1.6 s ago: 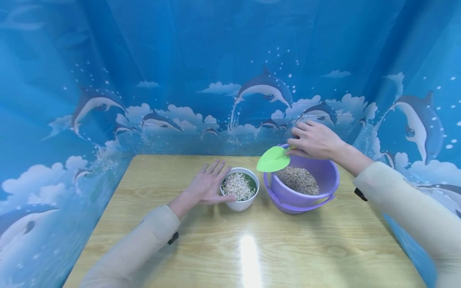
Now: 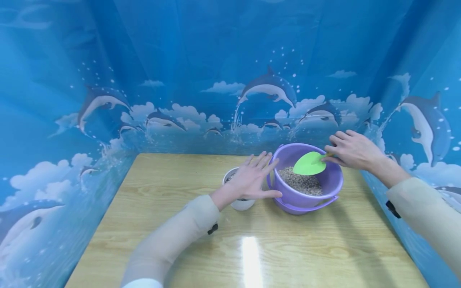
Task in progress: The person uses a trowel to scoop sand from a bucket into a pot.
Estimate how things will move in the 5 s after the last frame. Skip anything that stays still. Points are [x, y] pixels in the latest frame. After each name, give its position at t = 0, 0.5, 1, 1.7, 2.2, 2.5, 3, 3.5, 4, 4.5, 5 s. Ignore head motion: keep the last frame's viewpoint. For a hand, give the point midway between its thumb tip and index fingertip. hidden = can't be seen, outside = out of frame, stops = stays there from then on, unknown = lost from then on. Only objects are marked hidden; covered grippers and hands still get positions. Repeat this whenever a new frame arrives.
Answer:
green trowel with yellow handle: [313, 162] [312, 164] [308, 163] [310, 162] [311, 166] [311, 169] [309, 172] [307, 174] [306, 176] [304, 177] [302, 178]
right hand: [327, 158] [321, 157] [313, 157] [315, 150] [316, 155] [313, 160] [311, 167] [309, 171] [306, 174] stops

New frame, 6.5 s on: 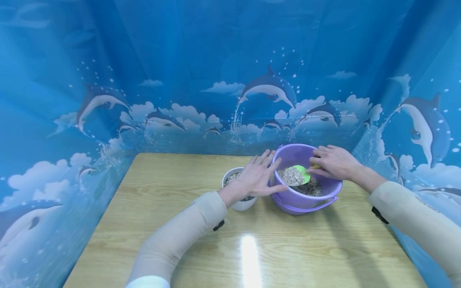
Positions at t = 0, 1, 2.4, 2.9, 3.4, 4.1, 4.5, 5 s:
green trowel with yellow handle: [300, 174] [299, 170] [299, 164] [290, 164] [277, 167] [267, 170] [263, 170] [258, 170]
left hand: [284, 172] [284, 171] [259, 175] [244, 178] [237, 181] stops
right hand: [312, 172] [312, 168] [314, 162] [302, 162] [290, 163] [278, 165] [273, 165] [269, 164]

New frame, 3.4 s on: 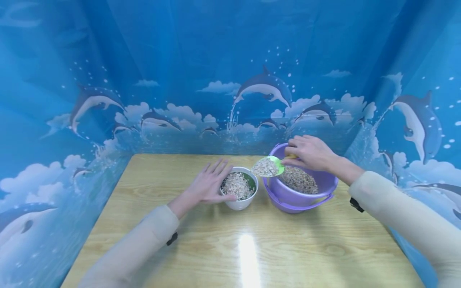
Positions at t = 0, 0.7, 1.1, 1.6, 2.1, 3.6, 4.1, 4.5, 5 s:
green trowel with yellow handle: [274, 166] [263, 170] [260, 169] [255, 169] [254, 168] [257, 162] [261, 161] [262, 161] [268, 160]
right hand: [286, 162] [274, 164] [270, 164] [265, 163] [263, 161] [264, 154] [268, 153] [273, 154] [283, 154]

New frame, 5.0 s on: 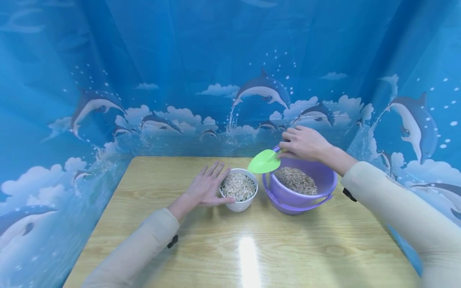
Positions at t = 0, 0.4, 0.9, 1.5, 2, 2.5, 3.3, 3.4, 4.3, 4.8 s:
green trowel with yellow handle: [267, 161] [276, 162] [293, 165] [304, 166] [301, 166] [297, 165] [295, 166] [294, 168] [291, 171] [290, 173]
left hand: [232, 183] [237, 182] [253, 179] [272, 176] [278, 174] unknown
right hand: [282, 155] [291, 158] [310, 161] [319, 164] [314, 161] [305, 159] [302, 161] [301, 161] [296, 165] [295, 167]

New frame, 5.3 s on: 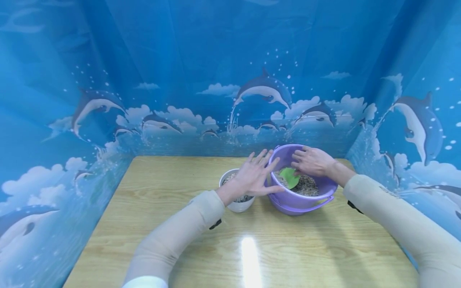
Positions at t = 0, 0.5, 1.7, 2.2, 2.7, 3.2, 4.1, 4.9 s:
green trowel with yellow handle: [290, 176] [289, 177] [294, 176] [296, 175] [298, 173] [298, 172] [299, 171] [298, 168]
right hand: [295, 171] [294, 173] [305, 172] [308, 171] [311, 170] stops

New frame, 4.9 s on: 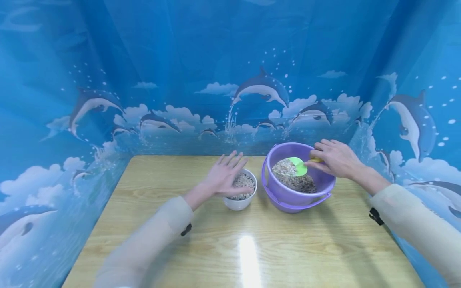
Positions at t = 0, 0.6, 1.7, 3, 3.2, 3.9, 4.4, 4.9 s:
green trowel with yellow handle: [295, 166] [288, 166] [259, 171] [245, 173] [244, 172] [242, 171] [245, 168] [250, 168]
left hand: [249, 173] [231, 179] [226, 182] unknown
right hand: [309, 164] [301, 164] [271, 166] [255, 167] [253, 166] [249, 164] [250, 162] [256, 160]

